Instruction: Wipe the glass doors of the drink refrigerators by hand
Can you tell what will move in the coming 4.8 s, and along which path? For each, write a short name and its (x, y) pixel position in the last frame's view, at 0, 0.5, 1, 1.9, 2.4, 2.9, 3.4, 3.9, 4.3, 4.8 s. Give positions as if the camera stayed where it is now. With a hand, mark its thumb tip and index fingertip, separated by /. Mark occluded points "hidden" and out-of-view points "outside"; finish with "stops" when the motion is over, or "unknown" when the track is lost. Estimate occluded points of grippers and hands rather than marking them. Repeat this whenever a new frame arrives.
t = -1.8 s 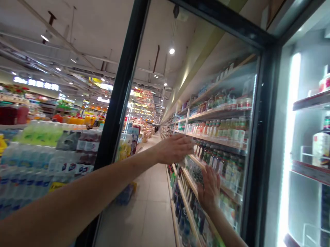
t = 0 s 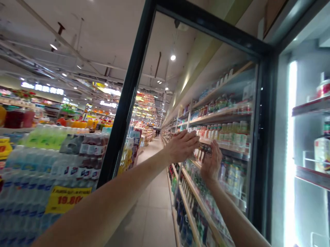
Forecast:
crumpled whitish cloth: (193, 138) (173, 124) (210, 124) (210, 146) (171, 180) (171, 193) (221, 201) (220, 209) (222, 225) (219, 225)
left hand: (191, 145)/(196, 137) (168, 139)/(169, 118) (164, 137)/(166, 121) (174, 170)/(176, 153) (160, 186)/(161, 167) (155, 202)/(157, 186) (154, 203)/(157, 187) (150, 214)/(154, 196) outside (133, 246)/(138, 226)
right hand: (208, 155)/(212, 142) (167, 130)/(170, 116) (206, 132)/(206, 122) (206, 155)/(208, 144) (176, 189)/(174, 175) (171, 204)/(167, 192) (208, 206)/(211, 191) (206, 215)/(212, 201) (203, 223)/(209, 208) (210, 227)/(217, 212)

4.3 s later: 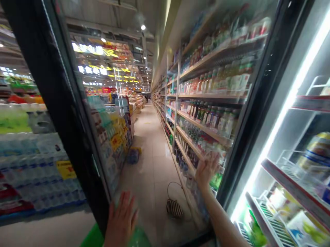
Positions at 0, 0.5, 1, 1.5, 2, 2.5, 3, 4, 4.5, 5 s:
crumpled whitish cloth: (211, 161) (208, 161) (169, 166) (192, 151) (221, 151) (204, 148) (168, 157) (179, 156) (189, 144) (124, 150)
left hand: (134, 207)/(135, 194) (136, 190)/(135, 179) (139, 190)/(137, 179) (141, 180)/(137, 169) (142, 181)/(138, 170) unknown
right hand: (195, 163)/(201, 152) (201, 164)/(208, 153) (175, 169)/(170, 161) (185, 157)/(186, 146) (211, 154)/(219, 144) (195, 155)/(199, 143) (170, 163)/(165, 153) (177, 162)/(171, 153) (182, 151)/(179, 141) (127, 170)/(115, 164)

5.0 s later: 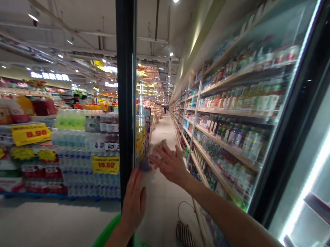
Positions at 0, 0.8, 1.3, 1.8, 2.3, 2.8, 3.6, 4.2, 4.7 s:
crumpled whitish cloth: (157, 152) (162, 135) (237, 135) (208, 156) (206, 154) (241, 138) (233, 141) (246, 135) (211, 140)
left hand: (142, 188)/(141, 175) (144, 184)/(140, 170) (167, 150)/(164, 135) (167, 151)/(166, 137) unknown
right hand: (158, 170)/(150, 163) (158, 156)/(151, 146) (226, 141)/(231, 128) (213, 160)/(208, 150) (211, 160)/(205, 151) (230, 143)/(232, 130) (224, 148)/(224, 137) (234, 142)/(241, 130) (208, 148)/(206, 136)

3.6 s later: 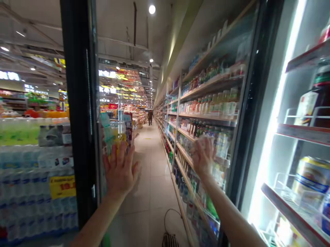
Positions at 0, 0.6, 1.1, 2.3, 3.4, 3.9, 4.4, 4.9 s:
crumpled whitish cloth: (203, 145) (213, 139) (183, 146) (187, 149) hidden (75, 236) hidden hidden
framed glass refrigerator door: (167, 151) (167, 151) (167, 151) (167, 151) (161, 155) (145, 192) hidden (306, 199)
right hand: (196, 153)/(195, 142) (204, 146)/(209, 135) (181, 154)/(178, 143) (203, 147)/(204, 133) (186, 155)/(188, 137) outside/(27, 174) unknown

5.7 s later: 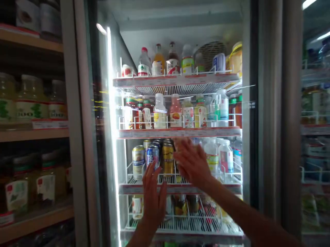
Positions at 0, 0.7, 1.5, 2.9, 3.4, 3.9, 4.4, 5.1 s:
crumpled whitish cloth: (185, 149) (141, 154) (161, 130) (150, 120) (185, 136) (244, 133) (213, 128) (211, 114)
left hand: (162, 182)/(161, 169) (136, 180)/(135, 166) (153, 150)/(150, 134) (123, 158)/(116, 145) (154, 149)/(149, 133) (155, 148)/(150, 133) stops
right hand: (181, 160)/(174, 150) (145, 164)/(135, 155) (170, 137)/(162, 127) (144, 142)/(136, 131) (188, 144)/(183, 131) (217, 145)/(214, 132) (201, 143)/(197, 128) (195, 129)/(194, 114)

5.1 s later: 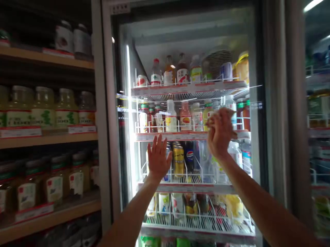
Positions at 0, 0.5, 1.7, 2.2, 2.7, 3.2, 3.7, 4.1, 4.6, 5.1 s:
crumpled whitish cloth: (221, 119) (187, 114) (183, 117) (171, 113) (159, 109) (170, 122) (141, 119) (156, 138) (158, 137) (173, 131)
left hand: (170, 151)/(166, 138) (201, 123)/(194, 108) (188, 129)/(187, 116) unknown
right hand: (207, 132)/(205, 119) (189, 126)/(190, 106) (226, 120)/(221, 108) (225, 122)/(219, 112) (227, 123)/(221, 114) (227, 125)/(222, 114) (224, 128)/(224, 115) stops

